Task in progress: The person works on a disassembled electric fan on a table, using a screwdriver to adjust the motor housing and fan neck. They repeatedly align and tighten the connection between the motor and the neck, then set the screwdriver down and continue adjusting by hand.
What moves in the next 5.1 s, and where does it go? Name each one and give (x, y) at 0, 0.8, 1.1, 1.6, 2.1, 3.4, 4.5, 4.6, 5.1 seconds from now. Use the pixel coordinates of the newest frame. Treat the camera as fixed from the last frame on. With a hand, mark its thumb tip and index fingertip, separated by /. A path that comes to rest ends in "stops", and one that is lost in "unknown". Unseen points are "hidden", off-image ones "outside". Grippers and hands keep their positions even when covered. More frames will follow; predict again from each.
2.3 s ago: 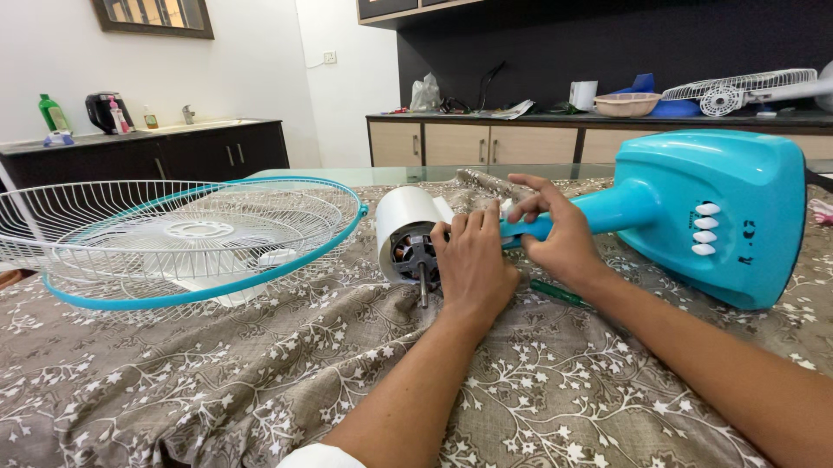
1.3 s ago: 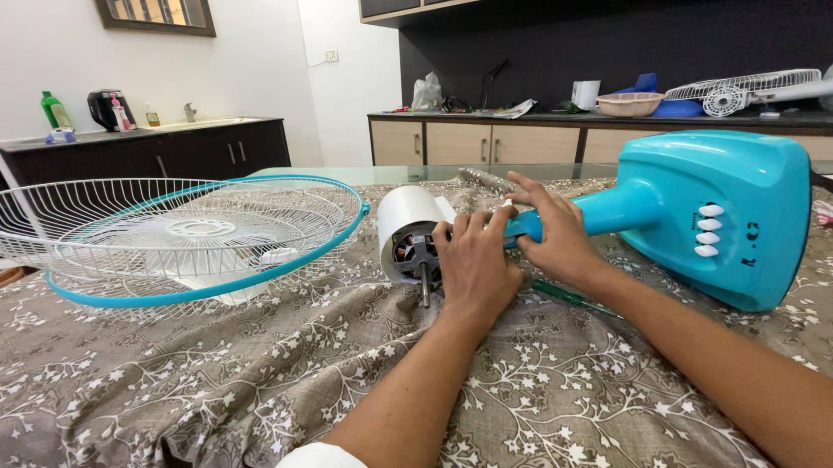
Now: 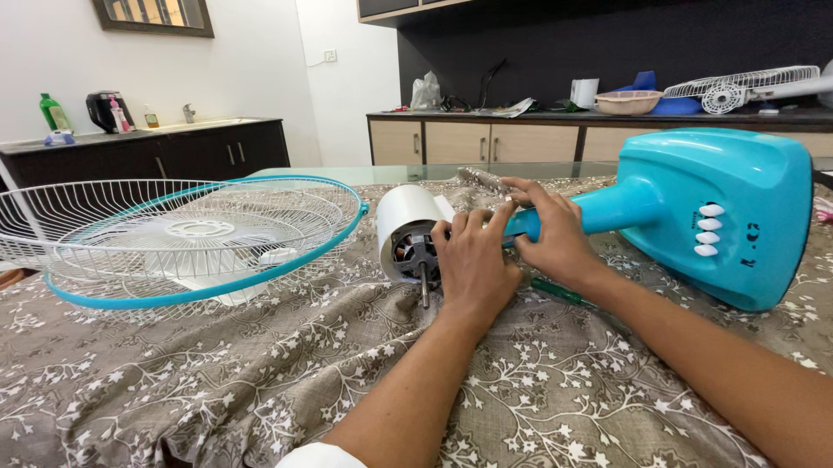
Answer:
left hand: (503, 261)/(505, 205) (468, 221)/(438, 166) (455, 215)/(413, 179) (514, 232)/(504, 221) (515, 238)/(498, 219) (517, 244)/(492, 206) (514, 248)/(501, 200) stops
right hand: (520, 239)/(506, 183) (525, 220)/(532, 170) (562, 189)/(584, 170) (513, 220)/(505, 196) (510, 220)/(509, 202) (511, 216)/(508, 201) (511, 218)/(510, 185) (514, 224)/(513, 186) (527, 222)/(516, 172)

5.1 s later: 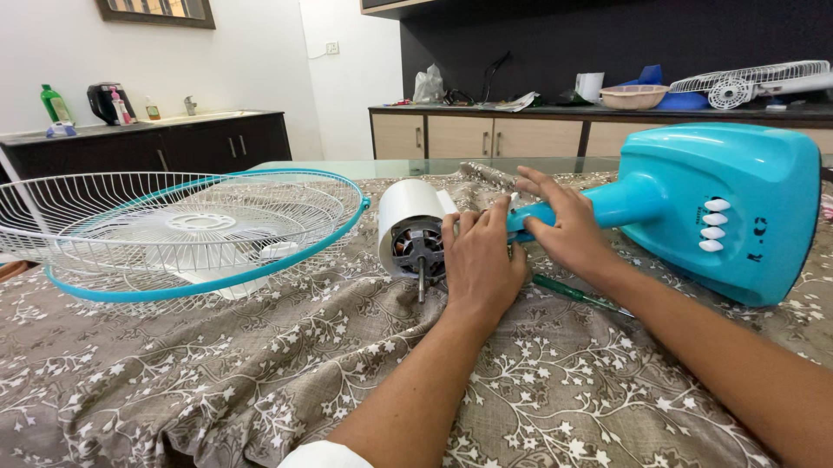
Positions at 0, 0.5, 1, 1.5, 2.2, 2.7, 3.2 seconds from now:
turquoise table fan body with white motor: (636, 199) (637, 200) (637, 201) (637, 198) (644, 195) (666, 196) (684, 187)
small white tightening knob: (513, 199) (514, 203) (512, 201) (512, 201) (512, 201) (526, 188) (544, 170)
left hand: (515, 246)/(500, 196) (516, 245)/(493, 192) (507, 226)/(492, 187) (396, 187)/(390, 179) (397, 182)/(376, 207) (377, 178)/(394, 212) (387, 173)/(415, 201)
right hand: (531, 217)/(522, 167) (526, 220)/(532, 183) (554, 224)/(539, 194) (543, 238)/(548, 195) (552, 236)/(545, 195) (563, 235)/(560, 192) (582, 230)/(580, 179)

